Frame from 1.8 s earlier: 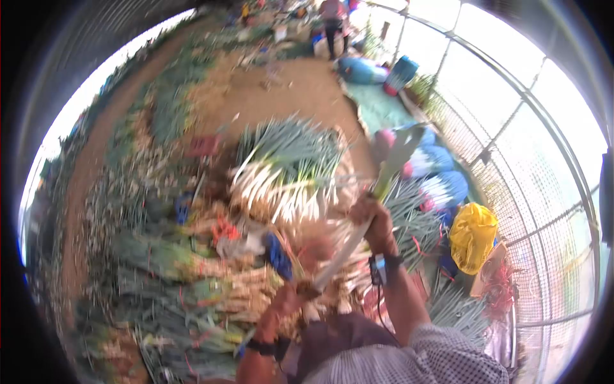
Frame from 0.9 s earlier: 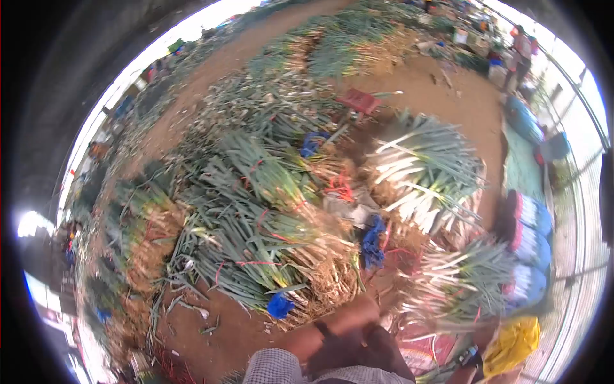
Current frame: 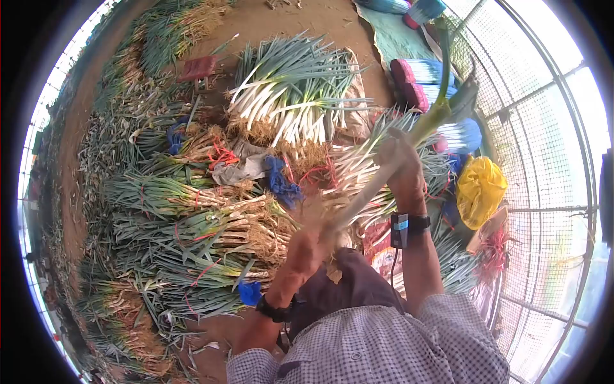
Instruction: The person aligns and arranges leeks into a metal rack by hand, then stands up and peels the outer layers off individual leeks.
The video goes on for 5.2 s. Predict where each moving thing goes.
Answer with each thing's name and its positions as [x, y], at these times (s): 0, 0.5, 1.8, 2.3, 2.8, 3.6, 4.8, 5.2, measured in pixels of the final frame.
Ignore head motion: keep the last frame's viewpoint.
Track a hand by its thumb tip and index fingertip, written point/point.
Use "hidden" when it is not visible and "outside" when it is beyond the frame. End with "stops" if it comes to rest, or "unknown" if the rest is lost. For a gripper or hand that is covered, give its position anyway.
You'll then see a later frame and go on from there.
leek with white stalk and green leaves: [398, 156] [403, 163] [398, 156] [391, 165] [390, 169] [407, 180] [343, 153] [342, 157]
left hand: [335, 233]/[335, 220] [347, 235]/[351, 222] [331, 230]/[334, 223] [325, 226]/[330, 226] [323, 232]/[320, 222] [66, 187]/[74, 173] [311, 255]/[306, 254] [307, 263]/[302, 252]
right hand: [405, 136]/[392, 131] [402, 152]/[389, 150] [401, 143]/[389, 150] [405, 142]/[390, 140] [416, 143]/[398, 138] [413, 169]/[407, 158] [347, 139]/[335, 138] [340, 148]/[336, 142]

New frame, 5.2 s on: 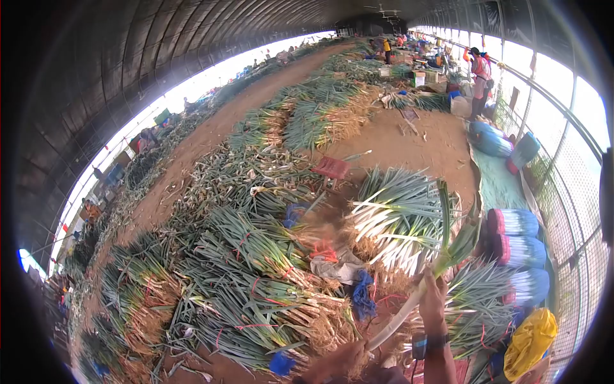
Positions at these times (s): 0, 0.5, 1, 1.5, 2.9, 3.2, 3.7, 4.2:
leek with white stalk and green leaves: [427, 282] [410, 276] [412, 271] [406, 284] [390, 299] [371, 316] [377, 309] [404, 306]
left hand: [367, 349]/[366, 341] [350, 336]/[357, 334] [341, 333]/[338, 331] [384, 311]/[381, 299] [372, 320]/[373, 319] [358, 328]/[356, 331] [361, 323]/[361, 317] [371, 314]/[375, 311]
right hand: [429, 275]/[427, 270] [412, 269]/[413, 257] [430, 256]/[418, 252] [416, 279]/[407, 272] [414, 295]/[414, 287] [460, 285]/[461, 281] [410, 303]/[406, 300] [419, 291]/[406, 292]

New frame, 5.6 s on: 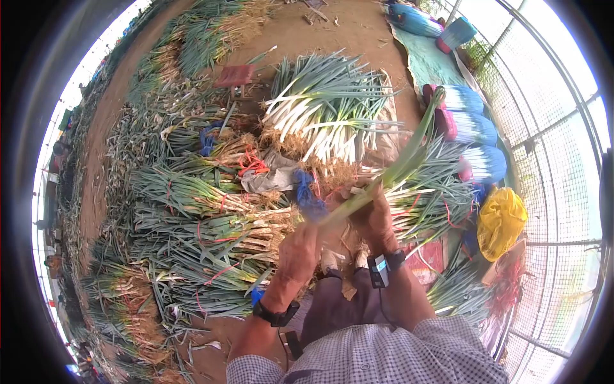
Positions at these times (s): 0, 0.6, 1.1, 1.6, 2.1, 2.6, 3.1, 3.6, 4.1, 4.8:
leek with white stalk and green leaves: [363, 199] [353, 203] [324, 211] [300, 199] [308, 198] [315, 203] [315, 201] [315, 201] [293, 207] [302, 186]
left hand: [322, 238]/[317, 228] [326, 243]/[326, 229] [313, 251]/[306, 228] [302, 263]/[307, 259] [301, 258]/[302, 254] [304, 278]/[311, 269] [320, 256]/[322, 256] [318, 269]/[309, 262] [296, 271]/[307, 269] [302, 263]/[310, 265]
right hand: [378, 185]/[358, 183] [374, 182]/[356, 189] [325, 204]/[316, 204] [299, 207]/[290, 198] [296, 206]/[296, 203] [323, 182]/[306, 188] [327, 198]/[308, 196] [323, 208]/[318, 214] [331, 234]/[336, 227] [329, 205]/[328, 192]

